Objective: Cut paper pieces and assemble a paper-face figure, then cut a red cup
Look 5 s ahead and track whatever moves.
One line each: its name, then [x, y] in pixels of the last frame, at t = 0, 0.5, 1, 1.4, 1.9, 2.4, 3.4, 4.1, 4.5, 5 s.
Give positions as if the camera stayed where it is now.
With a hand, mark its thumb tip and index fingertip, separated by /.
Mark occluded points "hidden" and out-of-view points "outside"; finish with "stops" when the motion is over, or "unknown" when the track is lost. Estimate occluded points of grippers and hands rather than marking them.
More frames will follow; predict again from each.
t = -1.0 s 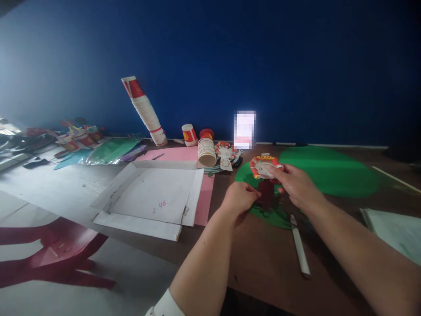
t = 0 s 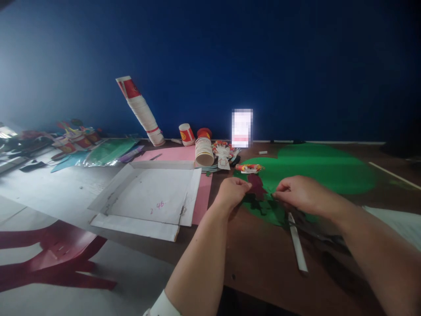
paper-face figure with red-yellow headdress and dark red body: [254, 177] [258, 180] [258, 181] [258, 171] [260, 170] [253, 174] [258, 182] [259, 183] [258, 183] [256, 184]
left hand: [251, 184]/[249, 189] [255, 190]/[253, 192] [255, 191]/[253, 192] [257, 181]/[253, 183] [258, 182]/[255, 182] [253, 181]/[250, 183] [253, 196]/[254, 197] [254, 199]/[255, 200] stops
right hand: [274, 194]/[279, 200] [271, 199]/[278, 206] [274, 197]/[279, 206] [276, 191]/[276, 200] [277, 193]/[275, 199] [274, 193]/[277, 203] [274, 197]/[274, 203] [272, 200]/[274, 204] [278, 197]/[272, 200] [270, 195]/[265, 191]

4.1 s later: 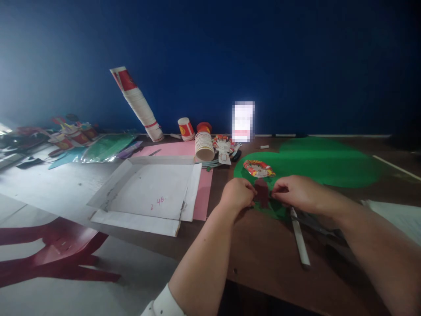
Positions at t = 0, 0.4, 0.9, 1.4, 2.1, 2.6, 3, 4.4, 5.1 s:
left hand: [255, 194]/[257, 194] [255, 194]/[256, 195] [253, 193]/[254, 196] [252, 191]/[253, 196] [250, 202]/[254, 197] [251, 203]/[253, 196] [251, 205]/[253, 198] [254, 206]/[255, 199] [247, 203]/[248, 194]
right hand: [273, 194]/[275, 199] [280, 192]/[274, 195] [272, 190]/[266, 186] [260, 170]/[269, 162] [260, 174]/[267, 165] [261, 175]/[264, 164] [261, 176]/[264, 164] unknown

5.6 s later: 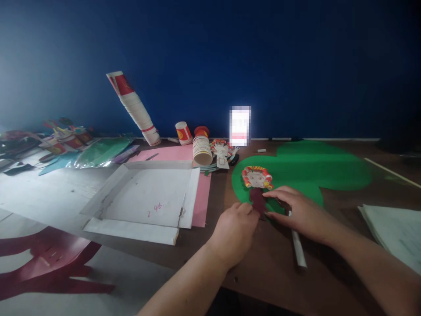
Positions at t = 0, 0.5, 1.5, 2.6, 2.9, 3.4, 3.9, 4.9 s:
left hand: [255, 220]/[259, 220] [255, 218]/[257, 221] [256, 227]/[254, 231] [258, 228]/[261, 227] [255, 228]/[261, 225] [251, 229]/[258, 225] [248, 228]/[254, 228] [243, 217]/[251, 216]
right hand: [267, 211]/[262, 196] [265, 210]/[262, 196] [271, 187]/[275, 175] [263, 189]/[261, 174] [264, 190]/[261, 175] [273, 194]/[268, 184] [271, 212]/[262, 208] [268, 218]/[259, 213]

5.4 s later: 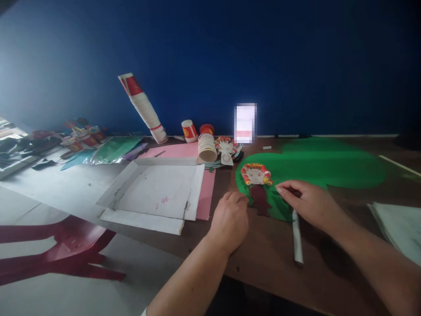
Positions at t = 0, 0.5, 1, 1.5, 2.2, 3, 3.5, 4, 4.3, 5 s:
paper-face figure with red-yellow headdress and dark red body: [257, 184] [257, 184] [257, 184] [256, 185] [256, 184] [257, 183] [265, 173] stops
left hand: [242, 208]/[250, 204] [243, 210]/[250, 206] [245, 211]/[253, 204] [251, 214]/[258, 210] [249, 208]/[249, 208] [255, 202]/[257, 202] [260, 182]/[261, 179] [266, 176]/[263, 174] stops
right hand: [278, 189]/[276, 190] [270, 171]/[279, 170] [269, 180]/[277, 170] [274, 208]/[258, 205] [277, 208]/[259, 203] [275, 197]/[259, 189] [270, 180]/[269, 178] [271, 179]/[271, 182] [270, 179]/[269, 182] [266, 180]/[266, 183]

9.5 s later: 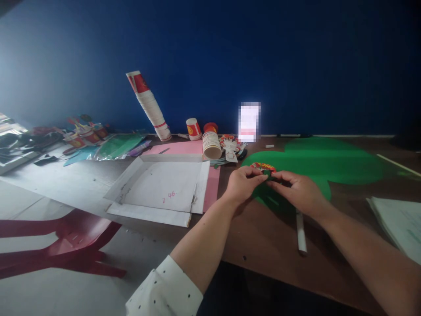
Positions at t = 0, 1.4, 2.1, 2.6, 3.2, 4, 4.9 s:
paper-face figure with red-yellow headdress and dark red body: [266, 170] [266, 171] [273, 164] [281, 162] [277, 164] [289, 163] [288, 164]
left hand: [267, 176]/[263, 176] [267, 178]/[265, 175] [263, 187]/[278, 186] [264, 178]/[264, 177] [261, 181]/[264, 180] [255, 185]/[255, 183] [252, 188]/[254, 183]
right hand: [268, 181]/[264, 179] [271, 178]/[269, 178] [276, 170]/[272, 176] [280, 170]/[278, 173] [280, 172]/[278, 168] [287, 169]/[285, 167] [287, 171]/[286, 169]

